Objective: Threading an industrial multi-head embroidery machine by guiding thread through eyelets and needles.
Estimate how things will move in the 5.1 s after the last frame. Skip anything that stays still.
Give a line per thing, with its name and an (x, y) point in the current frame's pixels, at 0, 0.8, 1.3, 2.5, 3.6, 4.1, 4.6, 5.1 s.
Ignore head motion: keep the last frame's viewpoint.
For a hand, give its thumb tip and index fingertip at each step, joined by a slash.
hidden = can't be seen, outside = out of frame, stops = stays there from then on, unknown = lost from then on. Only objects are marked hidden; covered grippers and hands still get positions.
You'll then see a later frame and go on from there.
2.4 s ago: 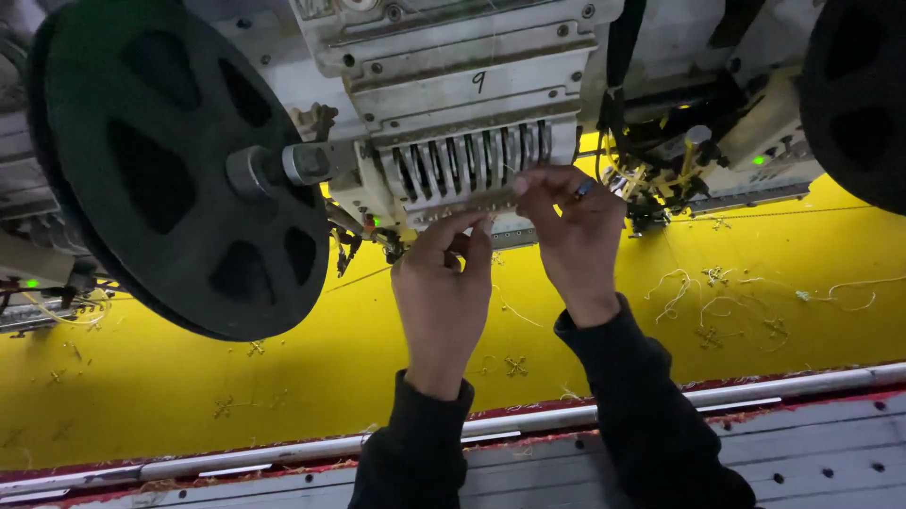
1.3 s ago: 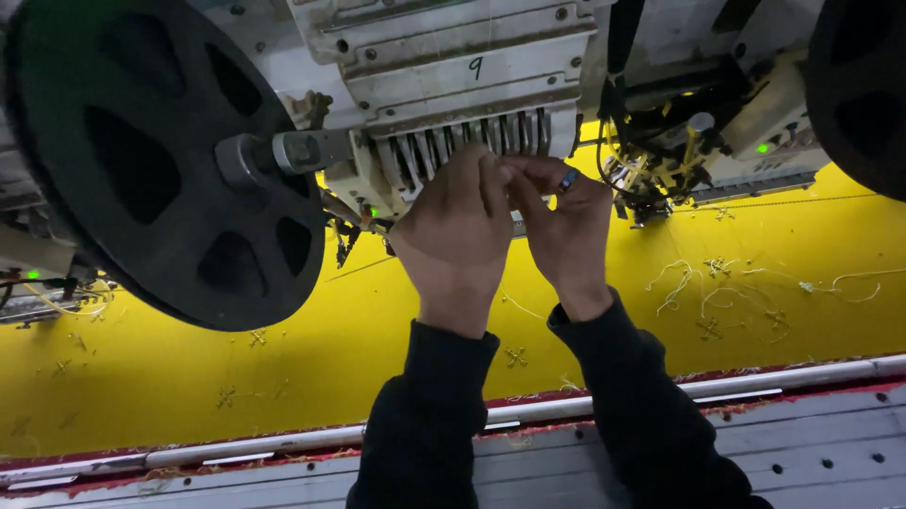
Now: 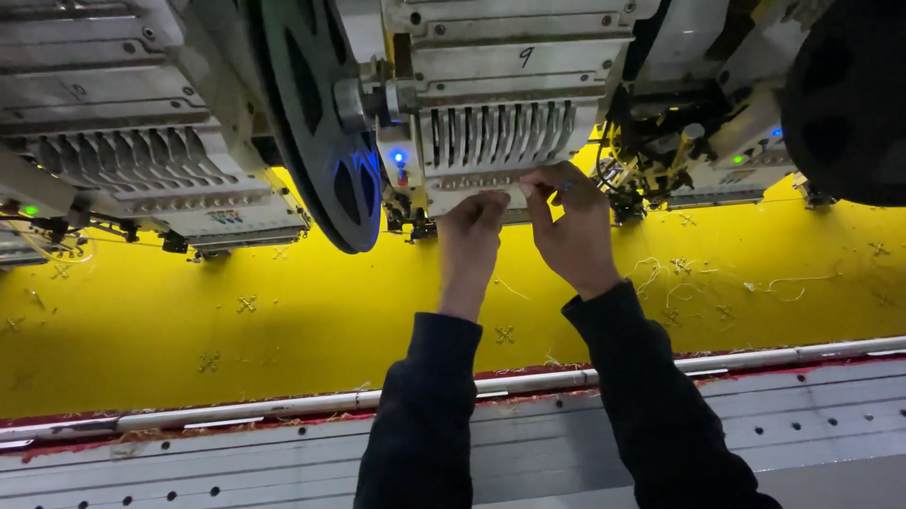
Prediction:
white thread length: (512, 189) (507, 190) (501, 213) (485, 278) (496, 280) (497, 283) stops
left hand: (501, 197)/(511, 200) (488, 188)/(505, 192) (498, 209)/(510, 214) (476, 281)/(470, 301) (493, 262)/(486, 260) (496, 232)/(497, 241) stops
right hand: (528, 186)/(523, 183) (519, 184)/(518, 175) (513, 211)/(502, 205) (499, 264)/(489, 253) (503, 260)/(497, 253) (527, 227)/(520, 222) (522, 227)/(515, 222) (518, 229)/(511, 225)

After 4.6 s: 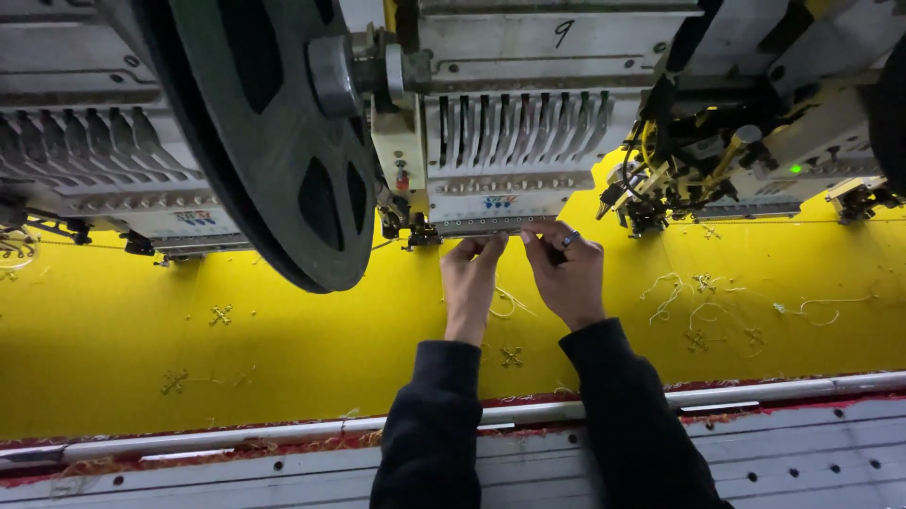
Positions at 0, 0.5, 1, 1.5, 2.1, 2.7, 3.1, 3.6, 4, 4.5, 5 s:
white thread length: (504, 300) (506, 299) (506, 300) (495, 260) (496, 257) (496, 255) (495, 253) (495, 252) (498, 255) (495, 286) (496, 262)
left hand: (504, 236)/(504, 248) (502, 241)/(500, 253) (506, 238)/(511, 240) (478, 257)/(482, 254) (486, 250)/(490, 242) (489, 252)/(492, 243) (490, 256)/(489, 241) (494, 257)/(491, 239) (495, 254)/(494, 246) (485, 242)/(494, 241) (486, 244)/(480, 241)
right hand: (530, 235)/(522, 229) (525, 236)/(517, 231) (524, 237)/(518, 233) (498, 258)/(503, 256) (508, 245)/(512, 243) (504, 245)/(507, 242) (503, 245)/(505, 242) (503, 246)/(504, 241) (504, 242)/(506, 238) (503, 240)/(510, 238) (499, 247)/(503, 237)

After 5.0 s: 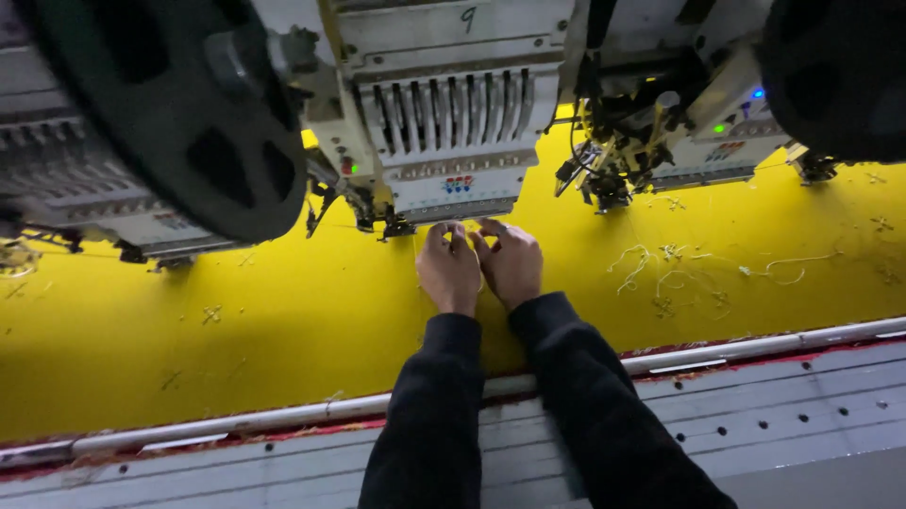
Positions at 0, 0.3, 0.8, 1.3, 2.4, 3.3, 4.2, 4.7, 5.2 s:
white thread length: (470, 247) (471, 276) (455, 287) (480, 290) (452, 321) (457, 318) (429, 311) (432, 338) (419, 338)
left hand: (457, 230)/(453, 227) (454, 281)/(455, 277) (454, 262)/(462, 274) (470, 327)/(480, 327) (445, 275)/(458, 266) (453, 287)/(473, 279) (414, 276)/(437, 268) (382, 262)/(405, 250) (396, 291)/(415, 281)
right hand: (472, 233)/(476, 223) (470, 241)/(468, 235) (466, 287)/(455, 281) (491, 266)/(483, 255) (463, 316)/(454, 317) (480, 221)/(489, 229) (449, 256)/(444, 247) (424, 290)/(429, 295) (423, 304)/(425, 255)

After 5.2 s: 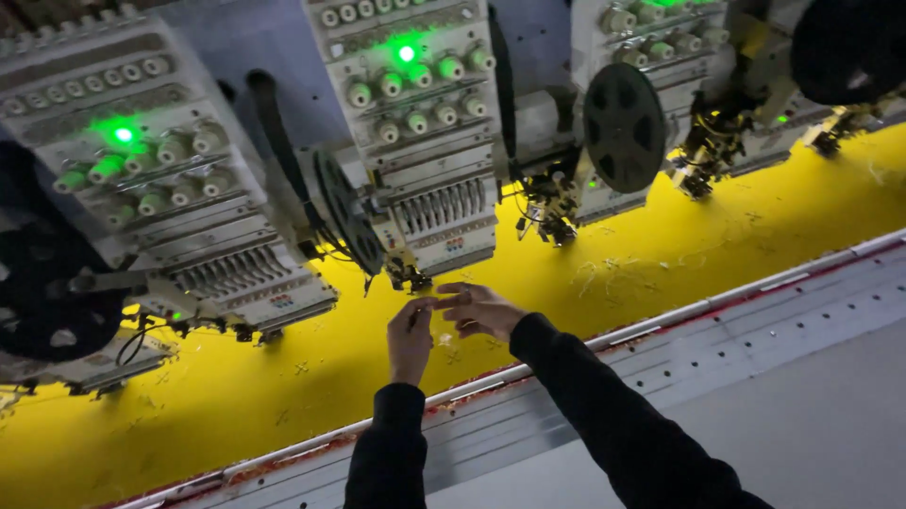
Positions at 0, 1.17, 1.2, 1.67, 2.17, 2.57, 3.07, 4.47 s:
white thread length: (446, 339) (443, 328) (442, 328) (429, 330) (457, 354) (445, 331) stops
left hand: (426, 307)/(437, 300) (407, 323)/(408, 318) (406, 324)/(407, 320) (430, 326)/(429, 303) (439, 358)/(429, 334) (438, 376)/(434, 366) (454, 389)/(449, 373) (465, 402)/(442, 371)
right hand: (444, 315)/(440, 289) (437, 312)/(437, 314) (436, 312)/(436, 314) (429, 311)/(430, 311) (459, 337)/(462, 329) (474, 387)/(475, 358) (473, 389)/(475, 359) (464, 398)/(473, 357)

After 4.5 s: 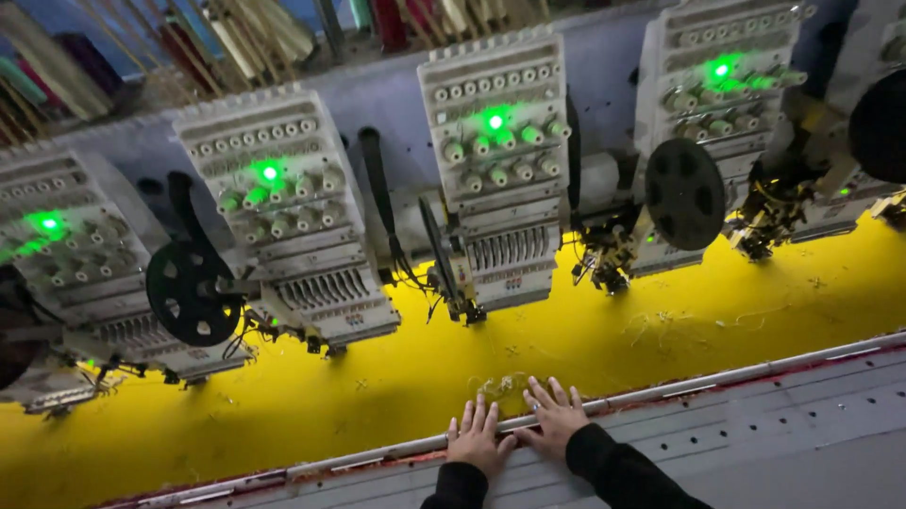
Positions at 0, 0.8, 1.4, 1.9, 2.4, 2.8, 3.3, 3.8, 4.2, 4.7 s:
thin pale needle thread: hidden hidden hidden hidden (388, 338) (392, 349) (395, 372) (397, 348) (395, 341) (396, 327)
left hand: (515, 437)/(494, 404) (386, 416)/(379, 391) (388, 355)/(385, 366) (378, 329)/(388, 348) (386, 351)/(385, 380) (389, 335)/(390, 362) (392, 343)/(397, 361) (400, 349)/(396, 344) (394, 342)/(396, 344) (384, 332)/(392, 333)
right hand: (516, 431)/(526, 394) (412, 430)/(406, 407) (406, 374)/(409, 374) (403, 364)/(415, 370) (396, 331)/(390, 327) (395, 349)/(391, 348) (404, 351)/(395, 345) (405, 342)/(397, 337) (400, 337)/(394, 333) (404, 316)/(402, 316)

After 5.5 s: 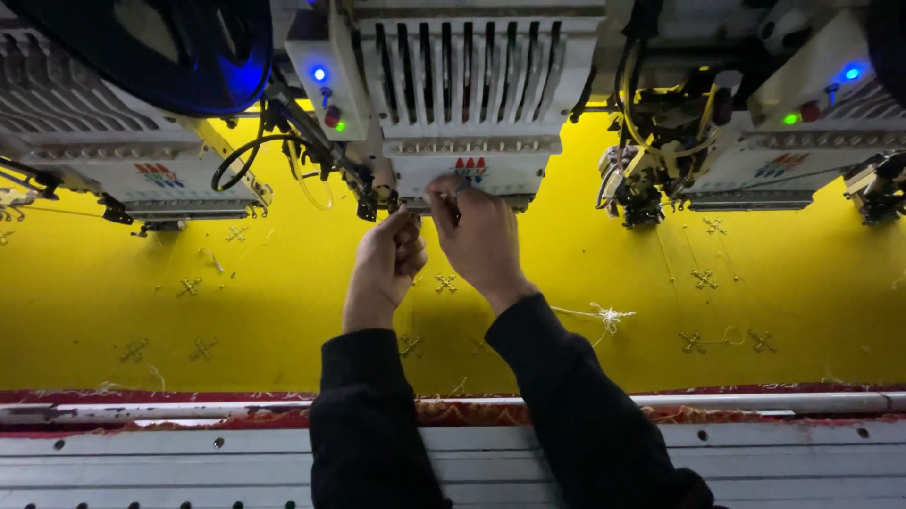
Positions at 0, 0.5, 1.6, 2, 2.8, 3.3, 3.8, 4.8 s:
thin pale needle thread: (422, 209) (420, 211) (421, 210) (422, 211) (419, 210) (416, 237) (414, 243) (401, 212)
left hand: (407, 210)/(409, 223) (411, 210)/(408, 225) (409, 213)/(404, 225) (412, 213)/(408, 223) (413, 214)/(402, 226) (408, 239)/(411, 243) (395, 221)/(407, 223) (379, 215)/(420, 265)
right hand: (437, 194)/(431, 193) (435, 201)/(433, 199) (428, 204)/(429, 210) (432, 201)/(429, 202) (424, 207)/(425, 206) (424, 242)/(422, 236) (422, 266)/(418, 252) (413, 214)/(404, 188)

